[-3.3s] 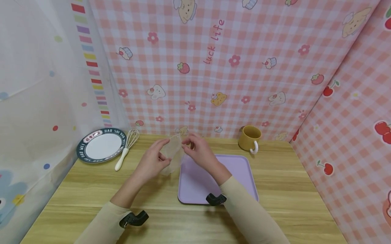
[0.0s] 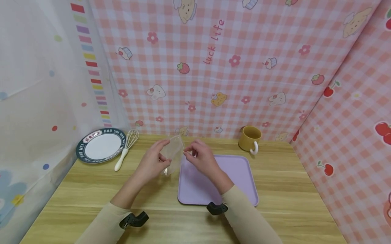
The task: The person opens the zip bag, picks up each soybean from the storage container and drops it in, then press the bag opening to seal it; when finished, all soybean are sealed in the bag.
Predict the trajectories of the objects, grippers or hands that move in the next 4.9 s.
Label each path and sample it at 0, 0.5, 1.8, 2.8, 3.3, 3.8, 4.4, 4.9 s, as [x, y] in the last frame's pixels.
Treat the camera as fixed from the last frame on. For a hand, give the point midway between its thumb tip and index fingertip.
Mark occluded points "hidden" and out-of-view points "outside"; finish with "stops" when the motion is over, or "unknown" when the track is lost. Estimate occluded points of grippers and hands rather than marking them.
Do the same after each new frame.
small yellow soybean: hidden hidden hidden [196, 158] [196, 158] [196, 156] [184, 149] [176, 148]
right hand: [185, 151] [178, 150] [198, 152] [195, 157] [195, 158] [195, 155] [184, 148] [177, 147]

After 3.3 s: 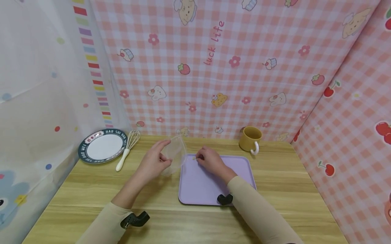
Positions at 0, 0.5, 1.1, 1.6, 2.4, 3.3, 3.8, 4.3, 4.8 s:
small yellow soybean: [197, 159] [196, 156] [185, 149] [177, 149] hidden hidden hidden hidden hidden
right hand: [196, 158] [196, 155] [185, 148] [178, 147] [192, 149] [193, 157] stops

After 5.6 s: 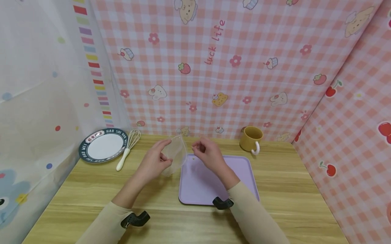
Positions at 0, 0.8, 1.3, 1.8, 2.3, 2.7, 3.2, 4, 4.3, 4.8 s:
small yellow soybean: [192, 148] [177, 146] hidden hidden hidden hidden hidden hidden hidden hidden
small yellow soybean: [193, 159] [193, 159] [193, 159] [193, 159] [193, 159] [193, 159] [193, 159] [195, 159] [194, 157] [195, 151]
right hand: [192, 147] [178, 146] [177, 146] [187, 143] [195, 152] [193, 158] [192, 158] [193, 157] [194, 156] [194, 150]

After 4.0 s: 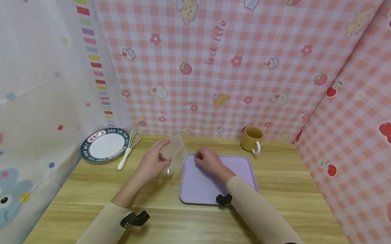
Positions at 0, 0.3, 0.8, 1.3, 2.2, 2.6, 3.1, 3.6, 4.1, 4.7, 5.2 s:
small yellow soybean: [195, 159] [195, 157] [196, 151] [190, 149] [177, 148] hidden hidden hidden hidden hidden hidden
right hand: [194, 157] [195, 156] [195, 149] [190, 148] [178, 147] [177, 146] [187, 144] [192, 153] [187, 158] stops

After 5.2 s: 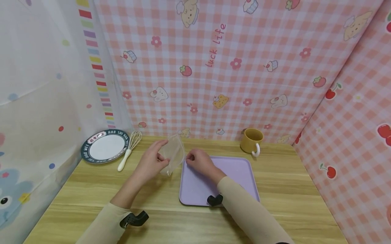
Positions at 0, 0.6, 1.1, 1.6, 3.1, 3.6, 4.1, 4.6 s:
clear plastic zip bag: [173, 155] [175, 156] [173, 157] [174, 157] [184, 160] [192, 167] stops
small yellow soybean: [186, 160] [191, 148] [178, 148] hidden hidden hidden hidden hidden
left hand: [169, 149] [170, 150] [170, 150] [171, 150] [165, 142] [172, 141] stops
right hand: [186, 159] [190, 147] [178, 147] [179, 144] [202, 134] [216, 141] [220, 147] [222, 146]

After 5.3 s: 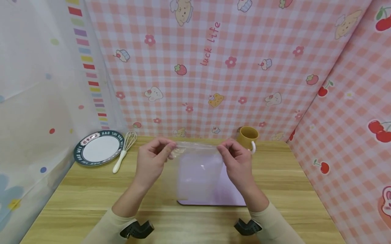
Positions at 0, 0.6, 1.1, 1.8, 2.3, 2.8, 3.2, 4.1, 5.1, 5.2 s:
clear plastic zip bag: [192, 171] [193, 169] [195, 169] [194, 170] [197, 174] [198, 175] [198, 178] stops
left hand: [175, 144] [175, 146] [177, 151] [179, 147] [185, 153] [188, 156] [189, 157] [195, 160] stops
right hand: [217, 147] [215, 148] [220, 148] [218, 150] [212, 154] [210, 157] [208, 157] [202, 160] [208, 160] [210, 160]

